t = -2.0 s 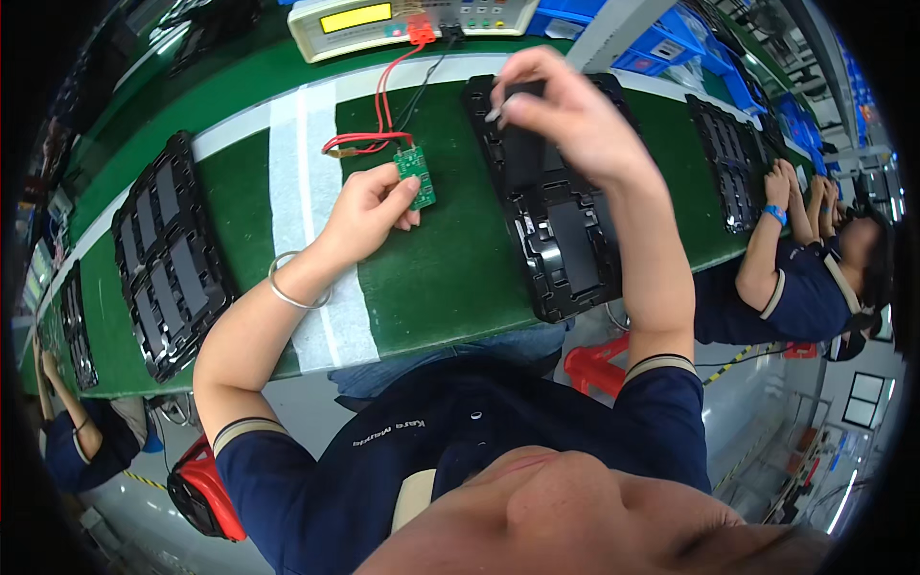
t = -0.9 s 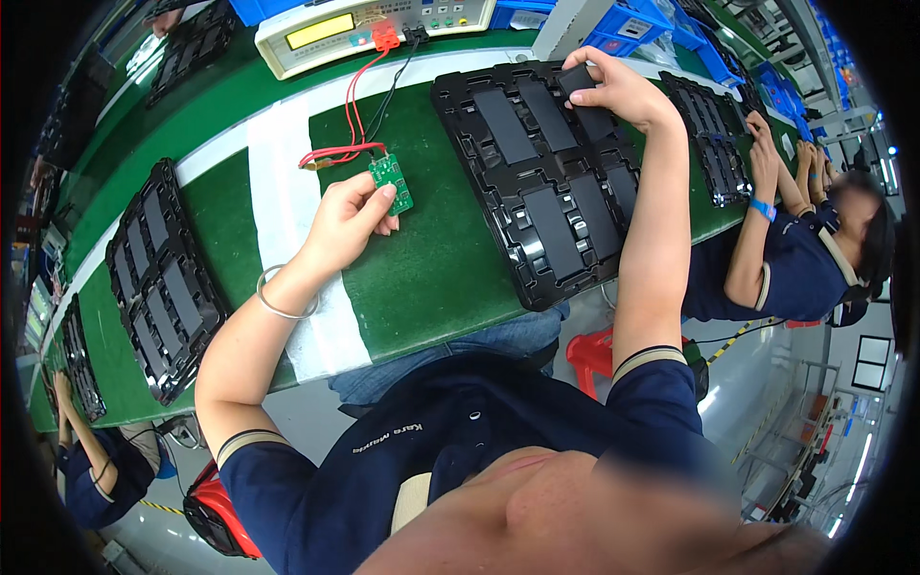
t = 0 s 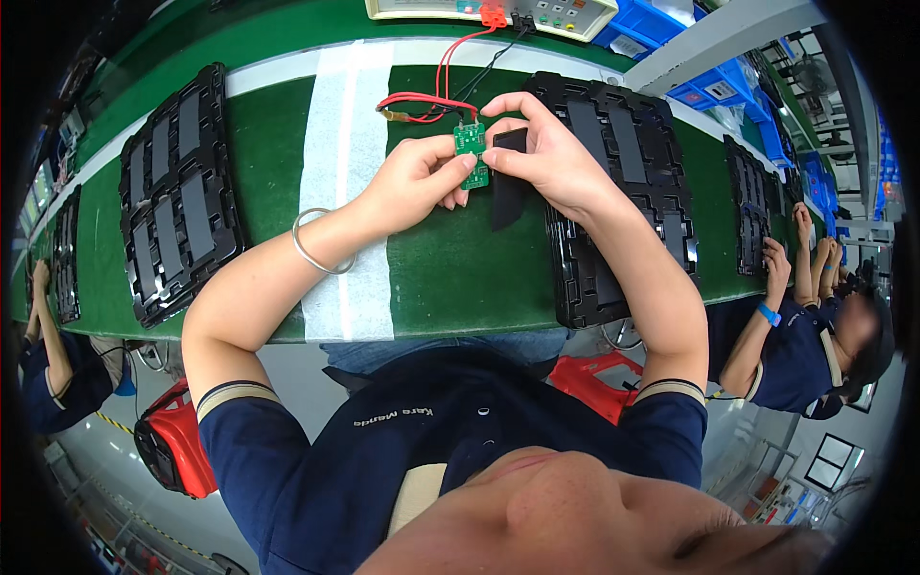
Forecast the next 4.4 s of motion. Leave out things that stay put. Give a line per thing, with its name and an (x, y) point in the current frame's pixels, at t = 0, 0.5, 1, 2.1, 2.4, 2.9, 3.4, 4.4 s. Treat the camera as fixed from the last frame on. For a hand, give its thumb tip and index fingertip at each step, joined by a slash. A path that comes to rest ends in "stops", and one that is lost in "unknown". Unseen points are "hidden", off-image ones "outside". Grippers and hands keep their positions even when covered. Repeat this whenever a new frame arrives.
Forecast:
green circuit board with test leads: (471, 154) (468, 163) (465, 163) (467, 169) (465, 171) (469, 170) (461, 162) (462, 150)
flat black battery: (507, 180) (505, 179) (504, 181) (662, 150) stops
flat black battery: (673, 237) (673, 237) (673, 237) (673, 237) (673, 237) (673, 248) (523, 138) (500, 167)
left hand: (472, 160)/(479, 169) (470, 163)/(473, 180) (464, 161)/(464, 183) (469, 176)/(445, 192) (466, 176)/(447, 194) (469, 175)/(450, 192) (461, 165)/(448, 183) (465, 153)/(471, 164)
right hand: (488, 158)/(483, 115) (478, 164)/(479, 121) (480, 170)/(476, 128) (656, 121)/(657, 106) (666, 160)/(669, 178) (673, 252)/(676, 213) (506, 111)/(494, 76) (479, 150)/(489, 124)

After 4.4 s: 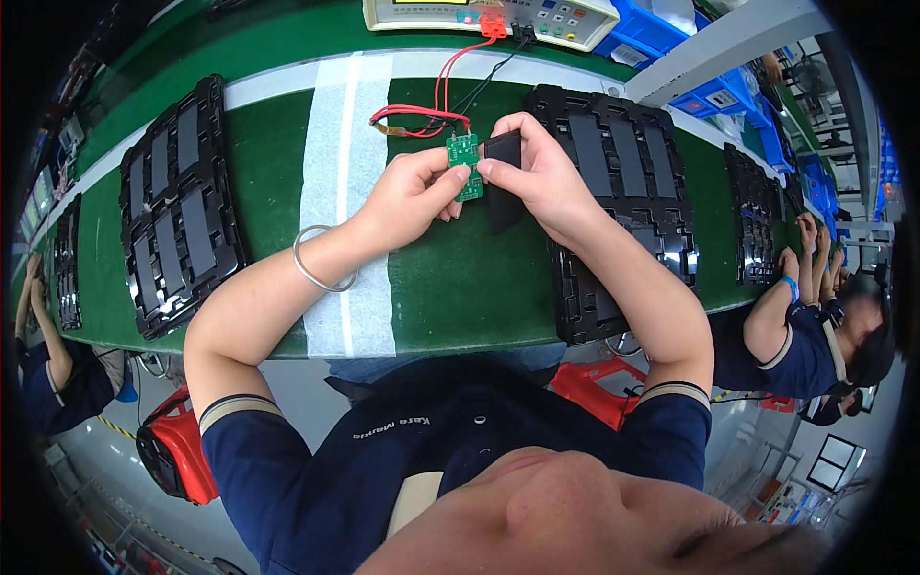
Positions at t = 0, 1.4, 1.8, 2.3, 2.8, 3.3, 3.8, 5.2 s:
flat black battery: (503, 183) (498, 183) (493, 190) (502, 183) (649, 178) (692, 269) hidden (674, 249)
flat black battery: (643, 267) (643, 267) (643, 267) (643, 267) (643, 267) (643, 267) (646, 266) (507, 188)
left hand: (468, 170)/(474, 179) (467, 174)/(480, 168) (468, 171)/(472, 187) (471, 172)/(475, 181) (467, 178)/(463, 188) (466, 181)/(459, 193) (463, 179)/(458, 190) (476, 184)/(479, 192)
right hand: (482, 166)/(492, 140) (474, 169)/(489, 142) (470, 176)/(483, 147) (481, 166)/(488, 133) (654, 143)/(655, 118) (692, 250)/(695, 231) (625, 229)/(638, 214) (487, 180)/(491, 148)

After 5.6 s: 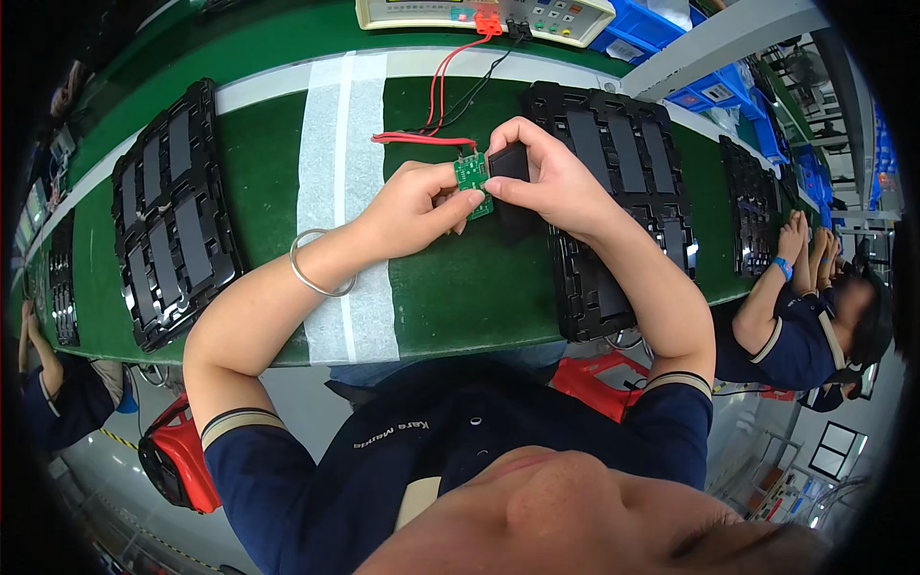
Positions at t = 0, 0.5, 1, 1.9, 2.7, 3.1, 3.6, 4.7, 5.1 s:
green circuit board with test leads: (473, 185) (474, 186) (470, 185) (441, 176) (457, 167) (461, 168) (459, 167) (474, 177) (474, 171)
flat black battery: (512, 193) (513, 195) (509, 197) (486, 207) (501, 192) (672, 211) (652, 262) (570, 218) (508, 190)
left hand: (479, 197)/(470, 206) (481, 199)/(464, 212) (480, 196)/(471, 205) (453, 179)/(456, 191) (455, 155)/(456, 183) (462, 157)/(452, 188) (458, 156)/(451, 187) (476, 170)/(463, 198) (471, 163)/(464, 194)
right hand: (492, 193)/(494, 158) (492, 194)/(495, 162) (486, 190)/(490, 164) (472, 195)/(460, 152) (478, 178)/(480, 148) (674, 173)/(677, 161) (649, 238)/(652, 217) (540, 218)/(547, 179) (483, 174)/(486, 145)

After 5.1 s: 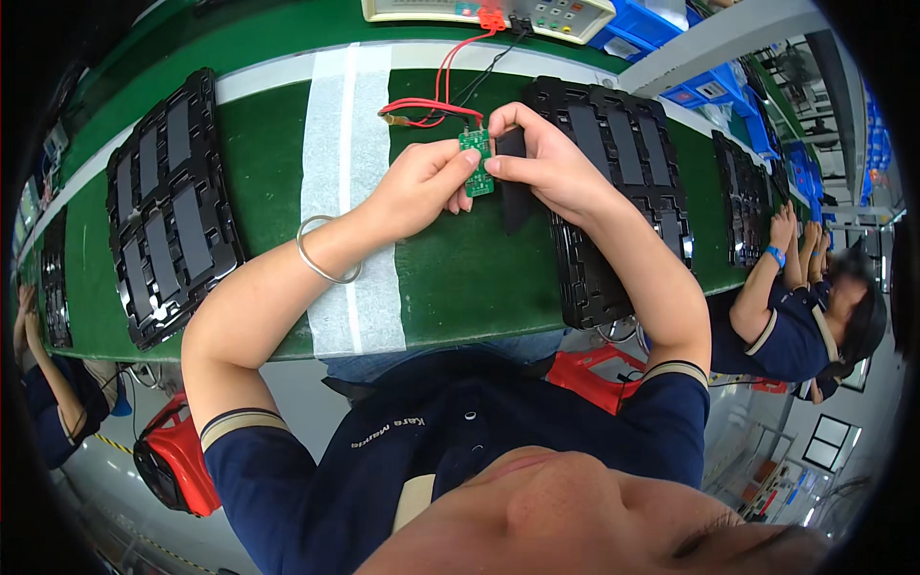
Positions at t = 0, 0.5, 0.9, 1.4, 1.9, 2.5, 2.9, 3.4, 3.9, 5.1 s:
flat black battery: (512, 180) (512, 182) (512, 182) (513, 181) (511, 182) (510, 184) (582, 185) (623, 244) (649, 254) (649, 254)
right hand: (487, 164)/(490, 136) (482, 167)/(495, 146) (487, 173)/(491, 147) (489, 169)/(496, 144) (484, 172)/(491, 148) (482, 172)/(491, 149) (574, 151)/(577, 125) (617, 220)/(621, 198) (653, 214)/(661, 193) (684, 221)/(686, 216)

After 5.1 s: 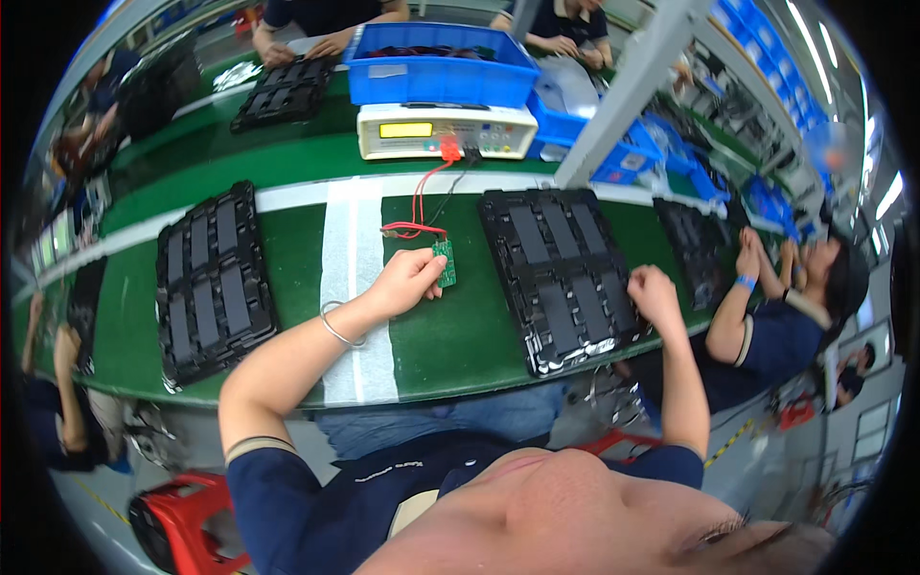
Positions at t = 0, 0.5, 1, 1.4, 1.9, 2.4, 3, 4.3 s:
green circuit board with test leads: (444, 263) (451, 260) (454, 253) (458, 245) (463, 236) (461, 240) hidden (450, 273)
black plastic battery tray: (558, 273) (563, 266) (567, 226) (296, 214) (217, 269) (209, 276) stops
flat black battery: (559, 230) (559, 230) (567, 169) (298, 145) (203, 229) (196, 242) stops
flat black battery: (589, 230) (589, 230) (599, 173) (347, 134) (228, 212) (222, 228) stops
flat black battery: (618, 299) (618, 299) (642, 265) (386, 236) (250, 279) (241, 289) (229, 303) (229, 303)
flat black battery: (592, 309) (592, 309) (623, 271) (333, 250) (217, 300) (202, 313) stops
left hand: (444, 257)/(434, 281) (455, 257)/(443, 279) (456, 249)/(451, 271) (462, 252)/(450, 268) (466, 250)/(451, 266) (463, 252)/(449, 270) (441, 259)/(435, 275) (450, 268)/(443, 292)
right hand: (632, 281)/(635, 277) (634, 280)/(633, 255) (655, 254)/(639, 226) (400, 206)/(403, 166) (254, 258)/(271, 204) (253, 346)/(215, 318) (314, 296)/(280, 259) (509, 220)/(514, 199)

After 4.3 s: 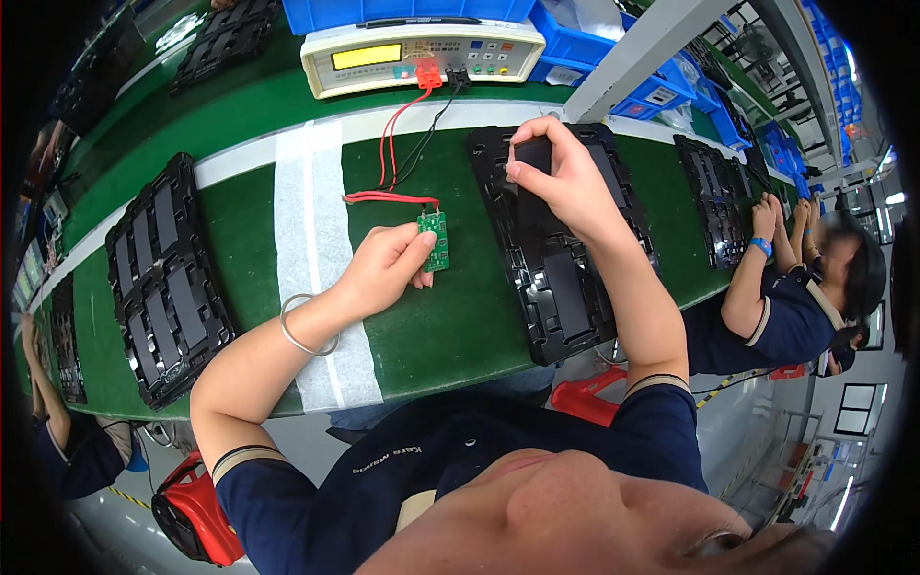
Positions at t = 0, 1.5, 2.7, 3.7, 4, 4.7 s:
flat black battery: (535, 180) (468, 246) (464, 248) (464, 246) (463, 247) (512, 194)
right hand: (511, 171)/(517, 142) (441, 238)/(448, 208) (442, 244)/(443, 210) (439, 233)/(446, 209) (441, 241)/(442, 209) (510, 164)/(513, 132)

